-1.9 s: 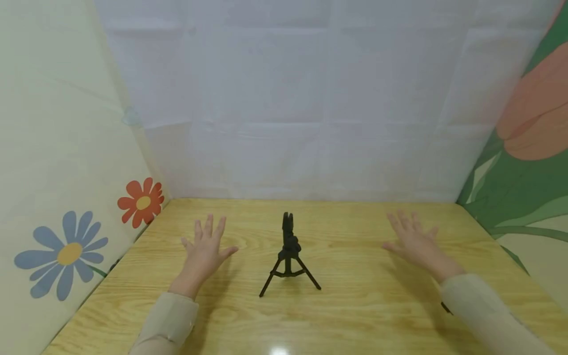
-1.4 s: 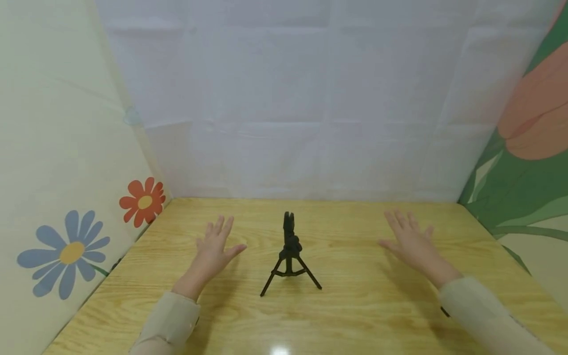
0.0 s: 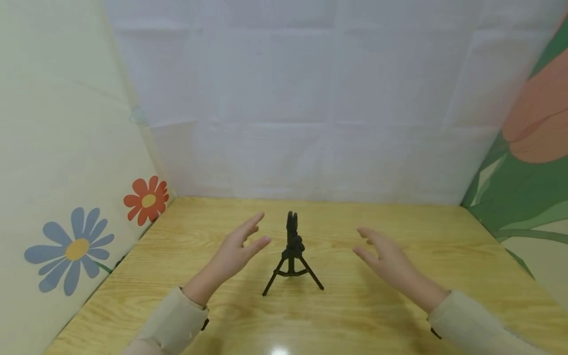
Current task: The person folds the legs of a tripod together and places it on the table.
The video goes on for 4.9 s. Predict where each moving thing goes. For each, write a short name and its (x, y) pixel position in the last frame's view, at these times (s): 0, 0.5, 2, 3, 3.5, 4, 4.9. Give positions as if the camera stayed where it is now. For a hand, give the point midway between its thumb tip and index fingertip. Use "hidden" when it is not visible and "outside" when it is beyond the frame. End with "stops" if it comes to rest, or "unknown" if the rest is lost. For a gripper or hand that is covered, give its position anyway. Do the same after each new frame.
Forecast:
small black tripod: (293, 250) (293, 250) (293, 250) (292, 250) (294, 251) (298, 251) (306, 250)
left hand: (258, 224) (267, 222) (287, 215) (289, 217) (290, 218) (294, 219) (302, 219)
right hand: (346, 238) (333, 248) (302, 266) (293, 267) (294, 266) (297, 264) (301, 264)

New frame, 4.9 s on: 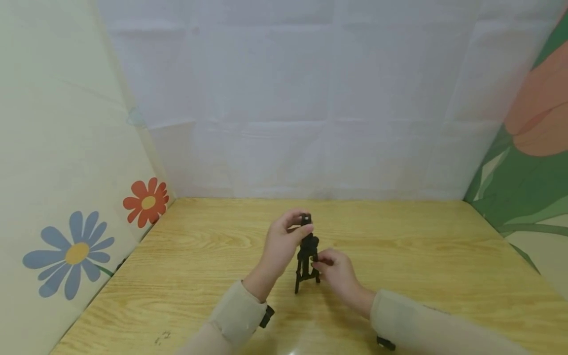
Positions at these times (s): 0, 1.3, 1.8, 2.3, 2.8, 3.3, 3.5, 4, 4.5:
small black tripod: (307, 249) (308, 240) (308, 240) (308, 240) (310, 240) (315, 241) (316, 241) stops
left hand: (303, 219) (295, 221) (285, 245) (291, 251) (291, 259) (299, 262) (300, 264) (302, 264) (305, 264)
right hand: (303, 263) (303, 246) (308, 255) (303, 265) (306, 266) (315, 263) (315, 263) (321, 265) (320, 264)

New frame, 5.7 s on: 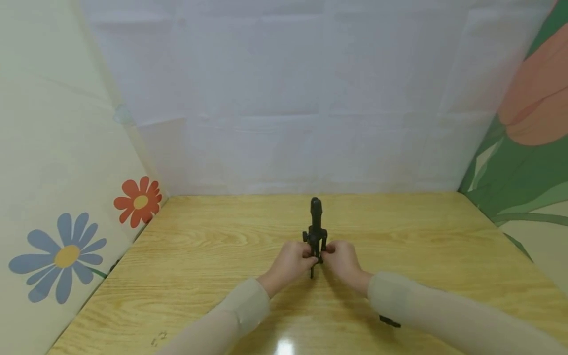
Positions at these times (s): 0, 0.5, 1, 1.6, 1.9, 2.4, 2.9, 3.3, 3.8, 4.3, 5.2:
left hand: (307, 261) (304, 260) (301, 258) (300, 253) (294, 247) (297, 259) (307, 268) (307, 269) (305, 264) (303, 261) (305, 257)

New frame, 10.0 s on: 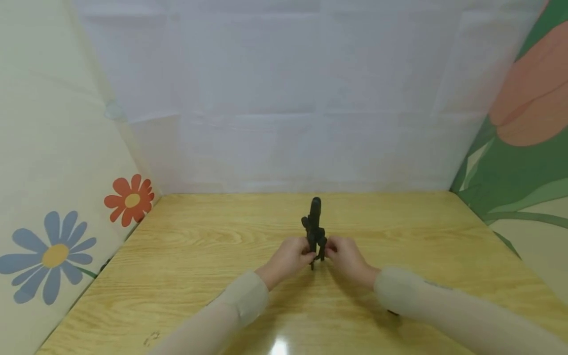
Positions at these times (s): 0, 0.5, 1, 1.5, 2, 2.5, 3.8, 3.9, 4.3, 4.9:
small black tripod: (315, 233) (316, 233) (318, 234) (318, 234) (318, 235) (318, 235) (316, 242) (317, 243) (316, 246) (319, 248)
left hand: (306, 257) (305, 255) (307, 255) (300, 251) (302, 217) (314, 205) (292, 219) (290, 222) (282, 235) (281, 249)
right hand: (314, 251) (314, 254) (311, 254) (306, 249) (301, 247) (300, 250) (314, 263) (317, 264) (326, 261) (335, 254)

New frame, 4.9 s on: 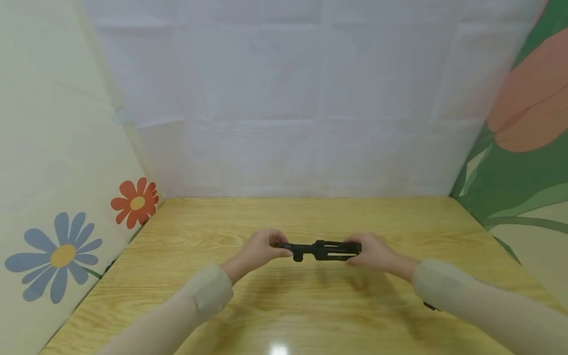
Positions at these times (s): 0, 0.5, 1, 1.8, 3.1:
left hand: (282, 251) (284, 259) stops

